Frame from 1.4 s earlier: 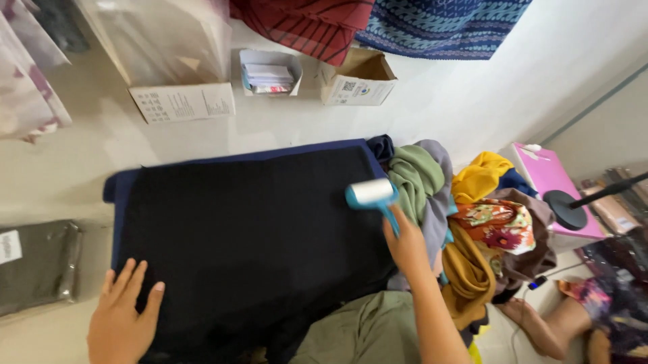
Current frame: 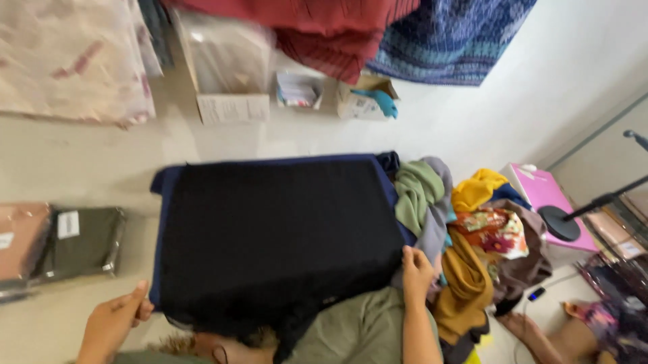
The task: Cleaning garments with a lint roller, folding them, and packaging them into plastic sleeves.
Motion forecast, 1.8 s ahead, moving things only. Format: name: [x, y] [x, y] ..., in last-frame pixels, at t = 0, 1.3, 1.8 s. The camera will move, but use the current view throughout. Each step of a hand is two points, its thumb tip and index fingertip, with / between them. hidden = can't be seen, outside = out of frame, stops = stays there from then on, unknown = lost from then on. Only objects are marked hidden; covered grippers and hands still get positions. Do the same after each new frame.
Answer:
left hand: [139, 286]/[148, 315] [138, 277]/[151, 276] [153, 286]/[152, 297]

